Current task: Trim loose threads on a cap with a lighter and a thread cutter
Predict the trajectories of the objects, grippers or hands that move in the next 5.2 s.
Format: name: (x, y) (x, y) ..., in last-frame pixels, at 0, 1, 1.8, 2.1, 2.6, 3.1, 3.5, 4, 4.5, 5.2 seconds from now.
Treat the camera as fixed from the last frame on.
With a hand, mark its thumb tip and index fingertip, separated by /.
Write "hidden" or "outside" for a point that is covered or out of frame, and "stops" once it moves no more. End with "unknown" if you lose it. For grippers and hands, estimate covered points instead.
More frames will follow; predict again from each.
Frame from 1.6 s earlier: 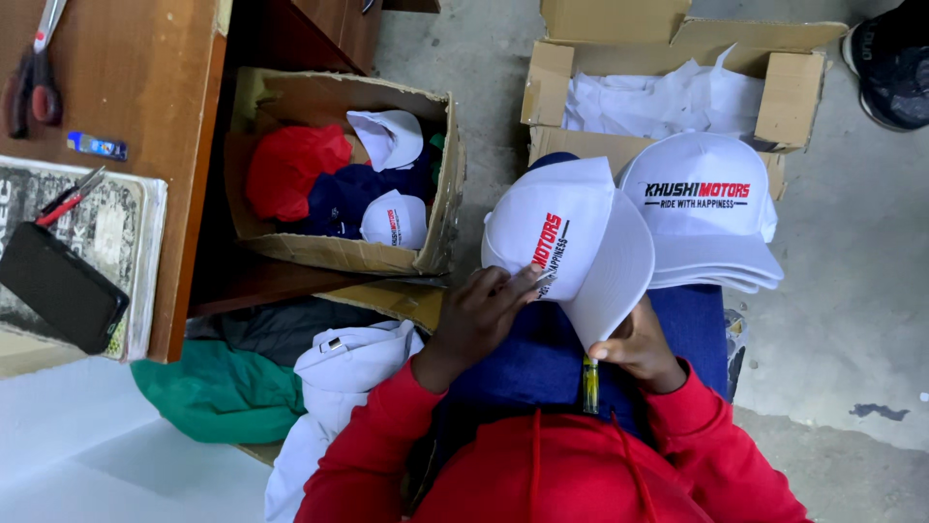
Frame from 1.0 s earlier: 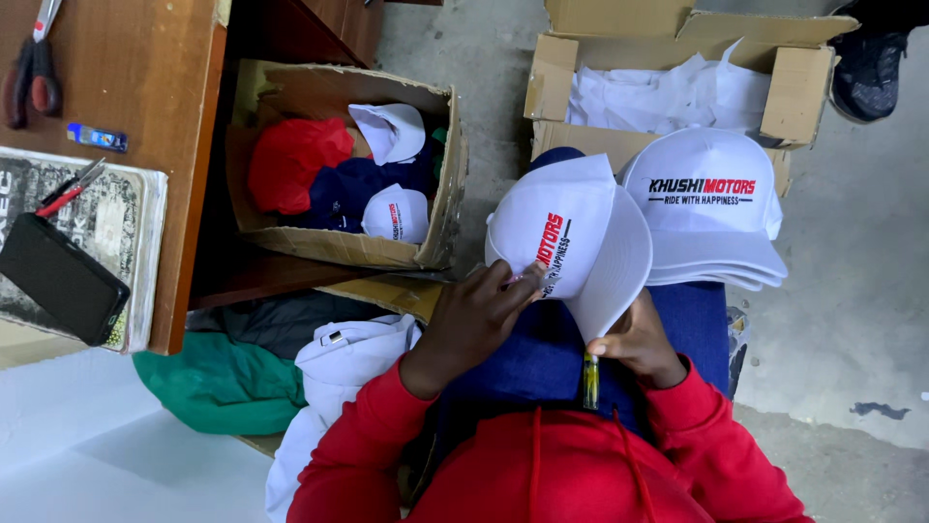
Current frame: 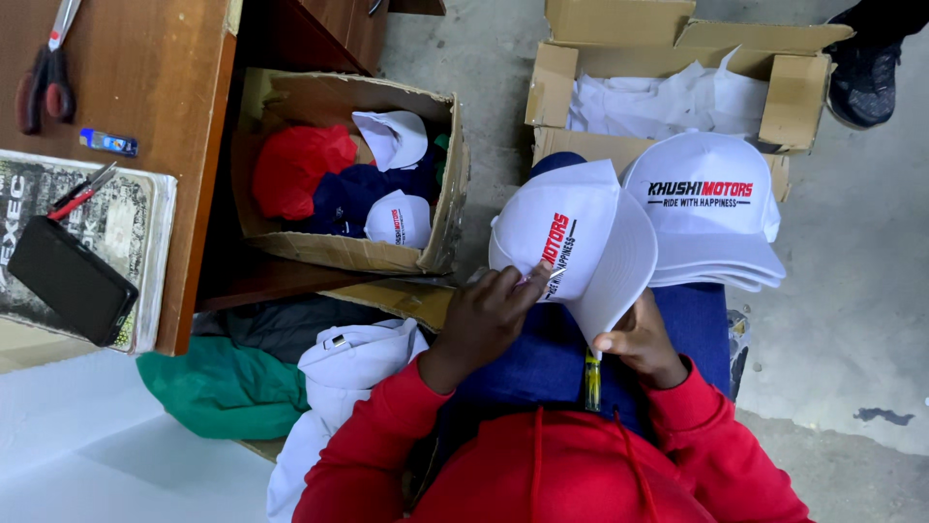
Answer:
left hand: (532, 290)/(542, 280) (539, 295)/(545, 277) (535, 297)/(539, 281) (535, 291)/(537, 280) (526, 289)/(542, 273) (543, 293)/(549, 263) (546, 286)/(552, 260) (543, 284)/(545, 267) stops
right hand: (596, 338)/(594, 258) (585, 355)/(586, 271) (582, 351)/(582, 273) (587, 349)/(585, 269) (586, 351)/(587, 272) (597, 356)/(594, 302) (595, 351)/(593, 297) (628, 362)/(624, 314) (634, 367)/(630, 317) (631, 372)/(627, 320)

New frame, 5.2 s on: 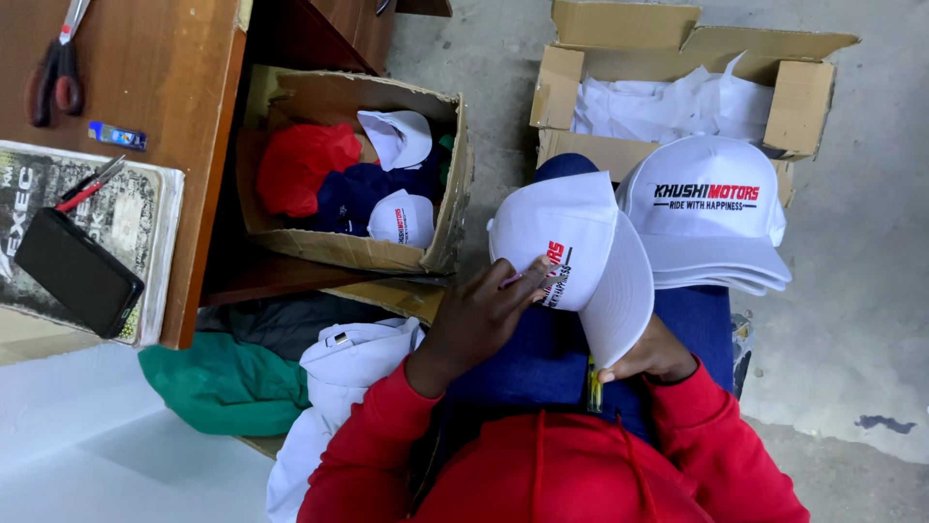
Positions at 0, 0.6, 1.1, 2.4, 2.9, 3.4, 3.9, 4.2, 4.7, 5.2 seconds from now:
left hand: (538, 295)/(545, 266) (539, 293)/(544, 271) (536, 296)/(548, 268) (542, 289)/(548, 262) (538, 286)/(548, 258) (537, 294)/(548, 266) (539, 296)/(543, 279) (538, 295)/(540, 284) (540, 292)/(550, 262) (541, 285)/(554, 263)
right hand: (632, 376)/(628, 325) (637, 379)/(632, 325) (636, 385)/(633, 330) (638, 390)/(633, 330) (638, 389)/(631, 328) (635, 389)/(628, 328) (631, 386)/(624, 325) (630, 385)/(623, 323) (636, 389)/(627, 324) (599, 361)/(592, 290)

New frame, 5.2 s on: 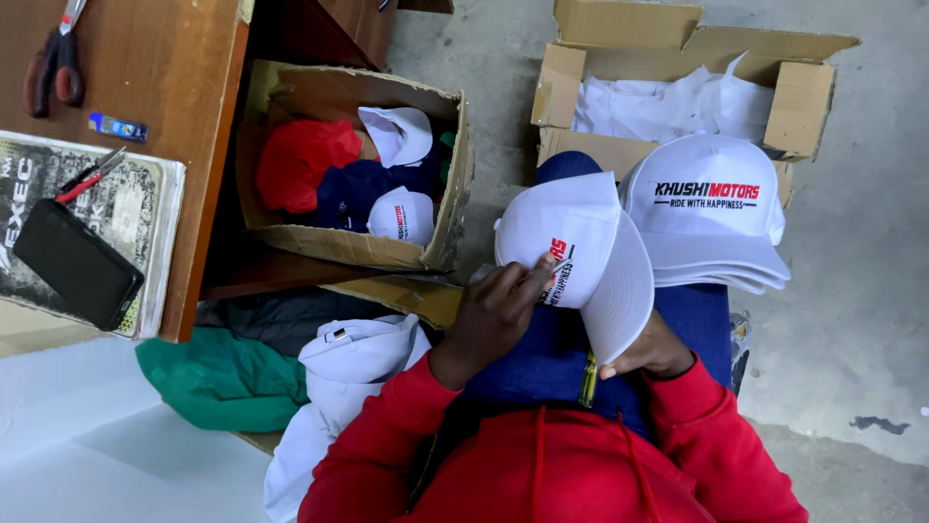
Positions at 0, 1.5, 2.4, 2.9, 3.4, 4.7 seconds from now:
white Khushi Motors cap: (575, 257) (599, 237) (591, 242) (582, 268) (590, 238) (578, 244)
yellow lighter: (588, 381) (588, 381) (567, 385) (548, 298) (526, 284) (540, 267)
pink thread cutter: (540, 273) (557, 381) (544, 382) stops
left hand: (544, 282)/(558, 260) (554, 402)/(563, 364) (569, 412)/(575, 389) (558, 310)/(563, 291) (524, 257)/(539, 302) (532, 255)/(540, 293)
right hand: (601, 359)/(594, 289) (629, 311)/(620, 250) (597, 330)/(599, 291) (654, 279)/(609, 249) (597, 312)/(589, 273) (547, 352)/(568, 318)

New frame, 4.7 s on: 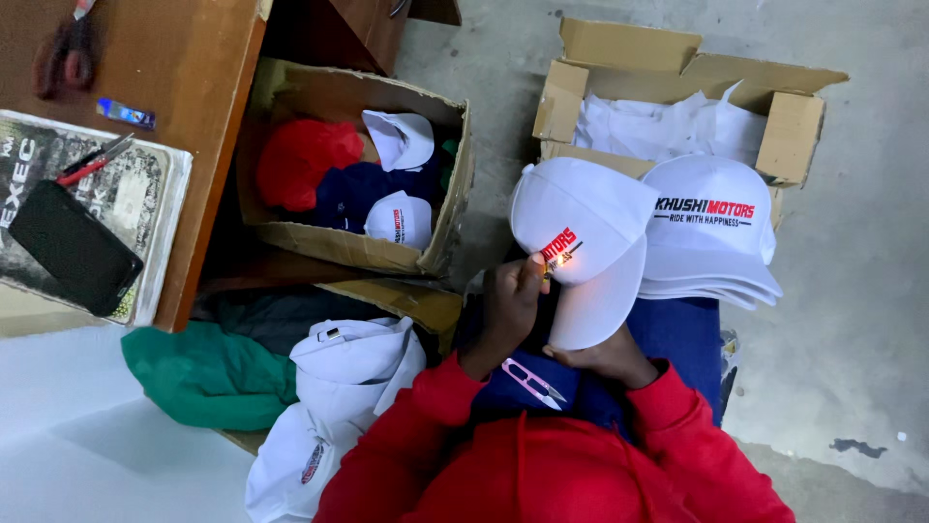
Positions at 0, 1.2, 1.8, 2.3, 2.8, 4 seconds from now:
white Khushi Motors cap: (584, 245) (597, 239) (604, 235) (342, 330) (279, 319) (279, 319)
yellow lighter: (543, 269) (545, 261) (514, 275) (422, 273) (448, 302) (582, 382)
left hand: (536, 256)/(542, 294) (534, 243)/(544, 282) (553, 305)/(531, 277) (420, 302)/(408, 292) (441, 319)/(445, 288) (676, 281)/(680, 244)
right hand: (546, 353)/(567, 321) (573, 341)/(584, 304) (627, 328)/(624, 264) (565, 307)/(542, 286) (564, 297)/(546, 283) (577, 303)/(571, 288)

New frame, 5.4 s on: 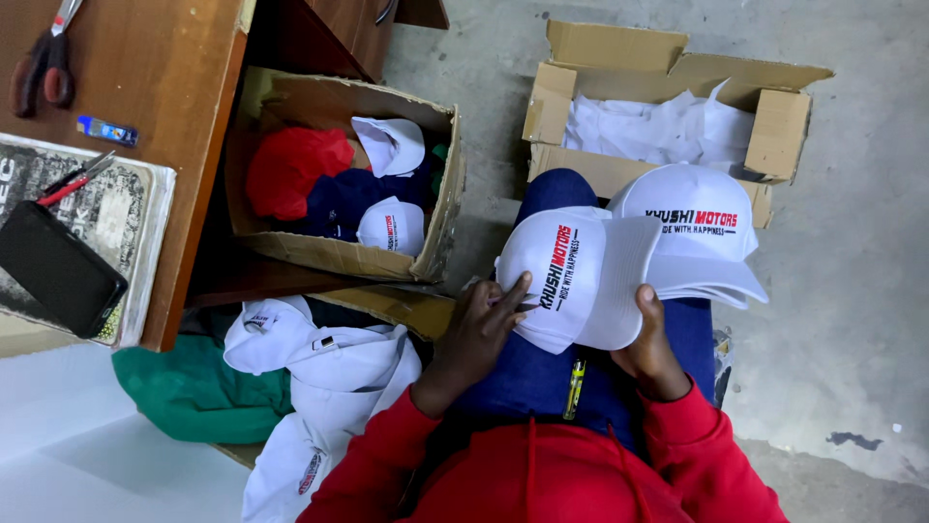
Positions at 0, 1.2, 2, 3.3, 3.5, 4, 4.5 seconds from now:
left hand: (521, 315)/(530, 276) (507, 313)/(531, 301) (519, 320)/(535, 296) stops

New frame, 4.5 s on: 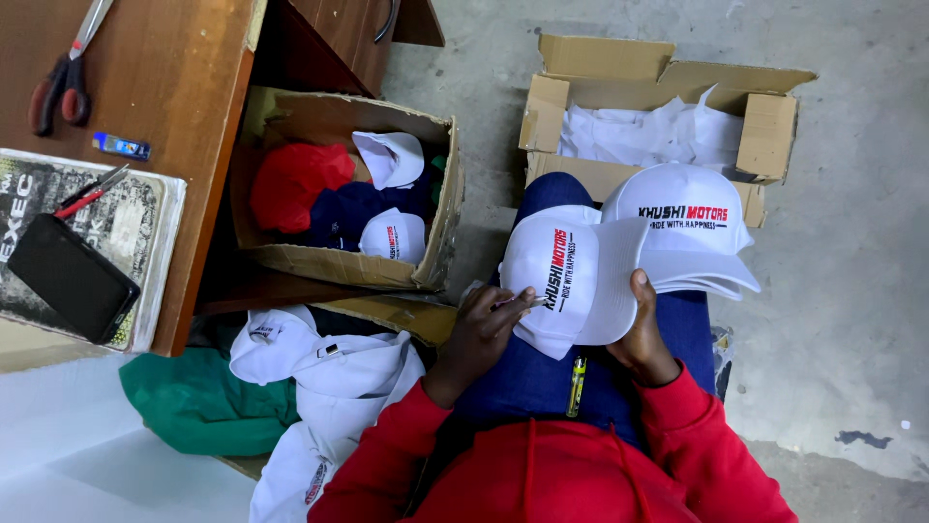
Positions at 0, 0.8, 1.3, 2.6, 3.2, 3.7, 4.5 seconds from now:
right hand: (648, 268)/(587, 251) (638, 274)/(581, 255) (625, 271)/(577, 256) (626, 267)/(575, 256) (629, 280)/(578, 259) stops

